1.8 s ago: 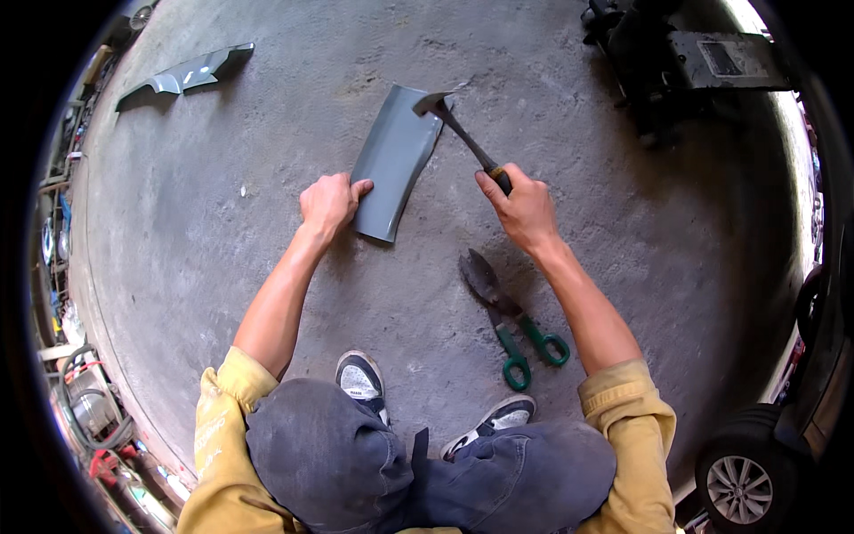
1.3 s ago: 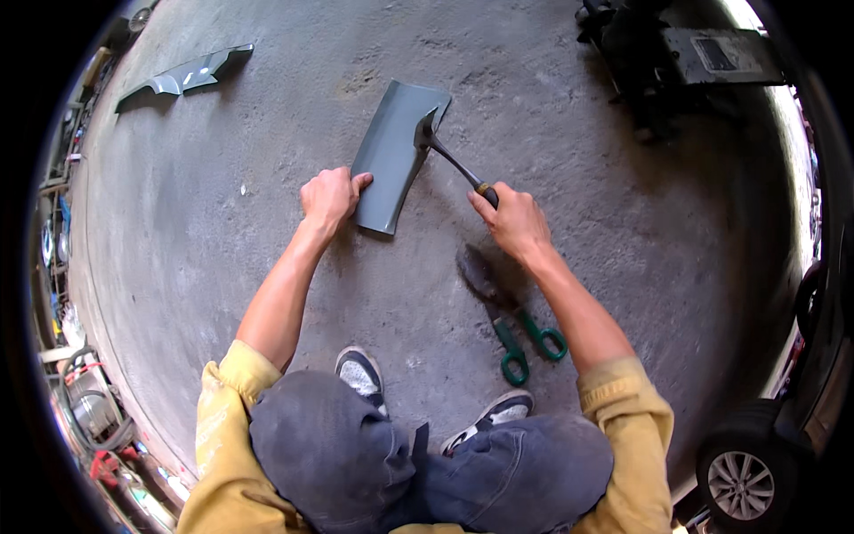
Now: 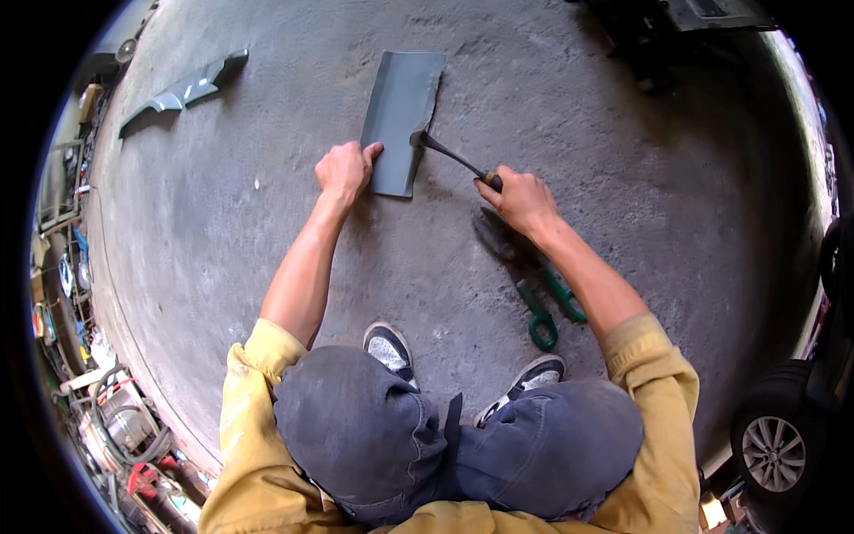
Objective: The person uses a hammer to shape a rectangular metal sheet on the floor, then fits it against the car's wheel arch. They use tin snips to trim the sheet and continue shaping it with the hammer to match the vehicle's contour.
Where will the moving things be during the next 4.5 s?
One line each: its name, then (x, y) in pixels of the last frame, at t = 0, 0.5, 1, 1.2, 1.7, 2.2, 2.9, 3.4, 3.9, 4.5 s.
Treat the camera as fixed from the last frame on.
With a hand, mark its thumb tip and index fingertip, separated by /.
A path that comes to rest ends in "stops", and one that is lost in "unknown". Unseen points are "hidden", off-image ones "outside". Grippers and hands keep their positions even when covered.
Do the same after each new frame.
rectangular gray metal sheet: (402, 123) (399, 118) (388, 120) (392, 119) (393, 150) (400, 147) (389, 149) (395, 143) (405, 125) (549, 161)
hammer with black and yellow grip: (474, 170) (470, 182) (464, 184) (494, 132) (466, 105) (469, 134) (483, 148) (522, 155) stops
left hand: (378, 145)/(356, 159) (375, 141)/(353, 156) (375, 144)/(352, 157) (380, 144)/(358, 159) (379, 174)/(358, 195) (384, 173)/(364, 193) (385, 175)/(366, 200) (383, 166)/(390, 169) (401, 139)/(411, 139) (524, 206)/(525, 194)
right hand: (476, 175)/(499, 183) (468, 187)/(493, 190) (473, 194)/(497, 198) (486, 154)/(511, 163) (462, 126)/(485, 136) (468, 145)/(488, 160) (467, 163)/(487, 175) (560, 210)/(571, 207) (536, 322)/(549, 299) (562, 230)/(551, 218)

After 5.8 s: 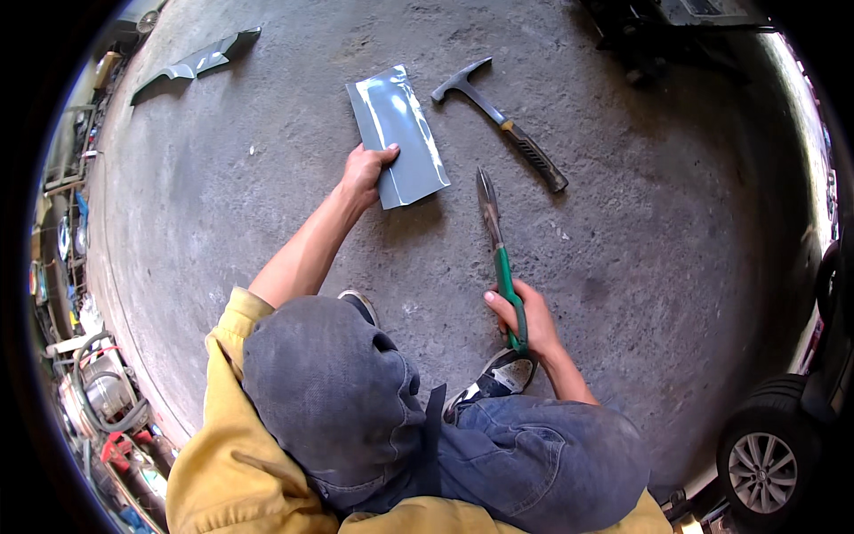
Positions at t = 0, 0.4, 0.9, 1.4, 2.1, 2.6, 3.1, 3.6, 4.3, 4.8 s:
rectangular gray metal sheet: (398, 136) (406, 125) (415, 130) (423, 130) (436, 141) (439, 151) (438, 140) (430, 132) (437, 144) (439, 157)
green-handled tin snips: (500, 255) (489, 273) (484, 270) (485, 272) (494, 276) (495, 285) (491, 281) (490, 267) (490, 276) (487, 279)
left hand: (397, 147)/(397, 141) (404, 133)/(401, 126) (414, 139)/(410, 129) (421, 142)/(417, 132) (433, 143)/(427, 135) (432, 148)/(430, 140) (433, 144)/(427, 137) stops
right hand: (490, 308)/(500, 284) (489, 336)/(490, 291) (482, 333)/(485, 287) (476, 318)/(488, 285) (479, 327)/(497, 315) (487, 343)/(490, 325) (484, 331)/(488, 325) (478, 308)/(489, 291) (471, 319)/(485, 322) (478, 331)/(482, 330)

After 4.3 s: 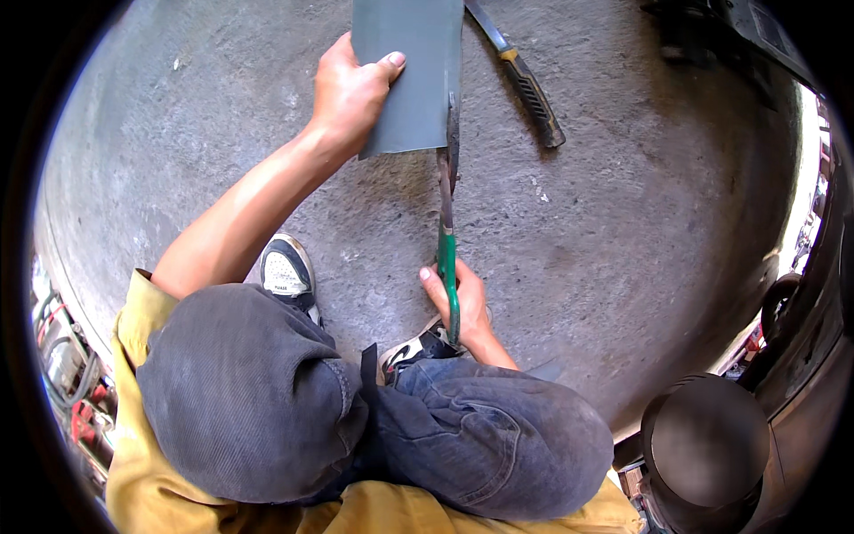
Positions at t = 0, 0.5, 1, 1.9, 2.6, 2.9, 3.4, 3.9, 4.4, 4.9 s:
rectangular gray metal sheet: (408, 61) (408, 77) (389, 42) (428, 28) (419, 66) (406, 28) (410, 36) (388, 65) (396, 75) (366, 20)
green-handled tin snips: (447, 227) (442, 227) (428, 223) (433, 227) (443, 231) (441, 216) (448, 213) (435, 226) (430, 231) (417, 228)
left hand: (400, 53)/(395, 43) (399, 59)/(392, 47) (378, 64)/(380, 50) (416, 50)/(399, 44) (415, 49)/(408, 39) (398, 49)/(393, 34) (400, 55)/(394, 39) (378, 63)/(376, 51) (387, 65)/(379, 59) (358, 39)/(353, 30)
right hand: (421, 277)/(435, 276) (426, 286)/(430, 283) (413, 267)/(443, 244) (410, 265)/(423, 266) (421, 275)/(428, 267) (417, 259)/(432, 258) (418, 266)/(439, 233) (408, 270)/(423, 275) (412, 279)/(421, 276) (405, 313)/(392, 280)

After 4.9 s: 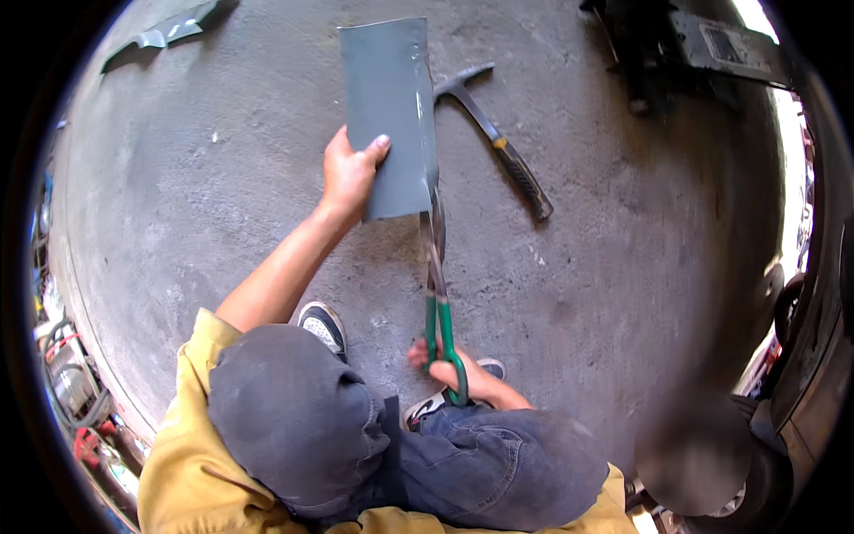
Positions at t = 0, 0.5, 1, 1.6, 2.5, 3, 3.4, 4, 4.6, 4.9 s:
rectangular gray metal sheet: (390, 117) (350, 175) (354, 167) (396, 147) (436, 162) (439, 162) (441, 169) (403, 176) (440, 150) (440, 152)
green-handled tin snips: (438, 296) (466, 320) (473, 308) (453, 310) (452, 307) (456, 309) (459, 314) (440, 314) (446, 296) (446, 292)
left hand: (385, 135)/(379, 125) (354, 61)/(362, 45) (329, 176)/(329, 188) (367, 149)/(370, 147) (408, 160)/(409, 153) (410, 160)/(409, 154) (409, 159)/(405, 150) (385, 191)/(376, 192) (423, 223)/(423, 238) (424, 223)/(423, 240)
right hand: (430, 369)/(417, 342) (461, 378)/(467, 349) (469, 370)/(469, 329) (467, 375)/(460, 322) (445, 360)/(456, 315) (460, 364)/(461, 318) (460, 364)/(460, 319) (452, 362)/(450, 319) (446, 352)/(450, 307) (432, 339)/(447, 305)

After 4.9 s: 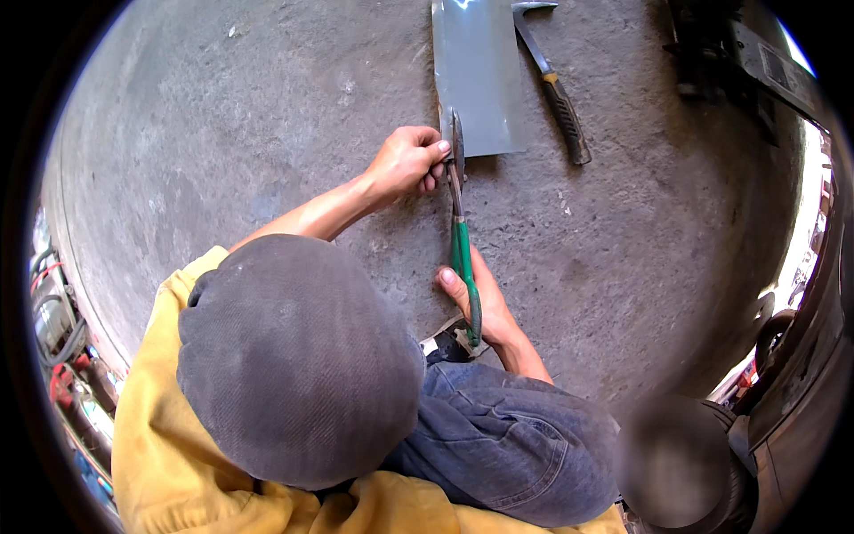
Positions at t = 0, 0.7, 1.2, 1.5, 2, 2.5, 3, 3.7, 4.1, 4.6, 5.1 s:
rectangular gray metal sheet: (479, 72) (479, 81) (471, 88) (482, 72) (484, 74) (488, 72) (490, 77) (497, 66) stops
green-handled tin snips: (459, 222) (458, 234) (452, 237) (459, 226) (462, 216) (467, 211) (467, 229) (467, 216) (475, 216) (476, 208) (474, 222)
left hand: (448, 143)/(443, 161) (446, 146)/(444, 165) (444, 151)/(438, 168) (443, 131)/(440, 148) (452, 125)/(451, 136) (453, 120)/(454, 130) (452, 124)/(452, 137) (459, 120)/(458, 130) (466, 125)/(465, 140) stops
right hand: (439, 271)/(455, 239) (446, 296)/(452, 284) (443, 290)/(448, 289) (440, 273)/(452, 282) (446, 261)/(460, 245) (449, 256)/(467, 261) (453, 288)/(456, 278) (446, 264)/(463, 268) (453, 259)/(470, 246) (459, 257)/(471, 270) (461, 283)/(464, 274)

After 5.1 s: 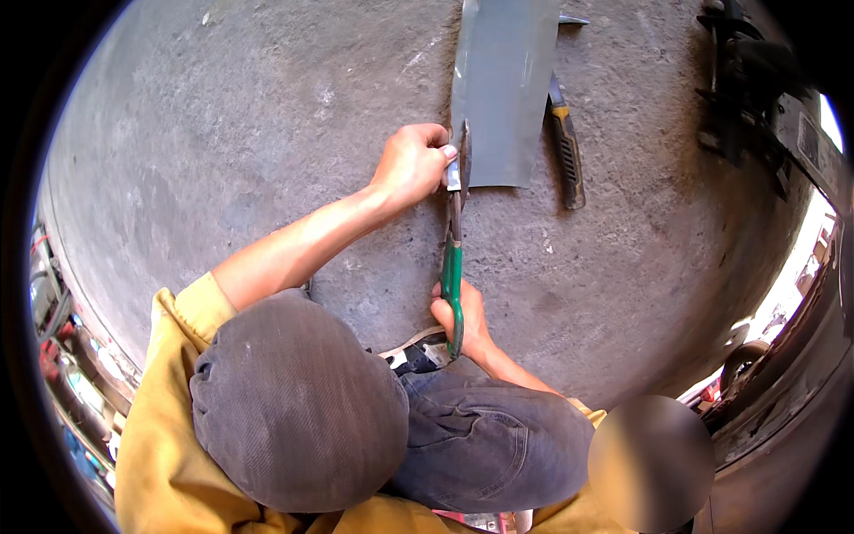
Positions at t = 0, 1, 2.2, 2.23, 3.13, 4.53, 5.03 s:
rectangular gray metal sheet: (502, 88) (508, 91) (514, 100) (515, 96) (517, 87) (526, 85) (514, 86)
green-handled tin snips: (454, 242) (459, 227) (446, 238) (447, 231) (464, 214) (464, 220) (459, 219)
left hand: (451, 148)/(448, 160) (462, 131)/(457, 151) (465, 127)/(464, 151) (462, 128)/(461, 151) (473, 112)/(469, 128) outside (563, 10)/(553, 1)
right hand: (434, 304)/(438, 292) (429, 277)/(456, 253) (423, 291)/(430, 290) (423, 290)/(429, 289) (434, 259)/(451, 249) (441, 276)/(459, 237) (436, 281)/(456, 231)

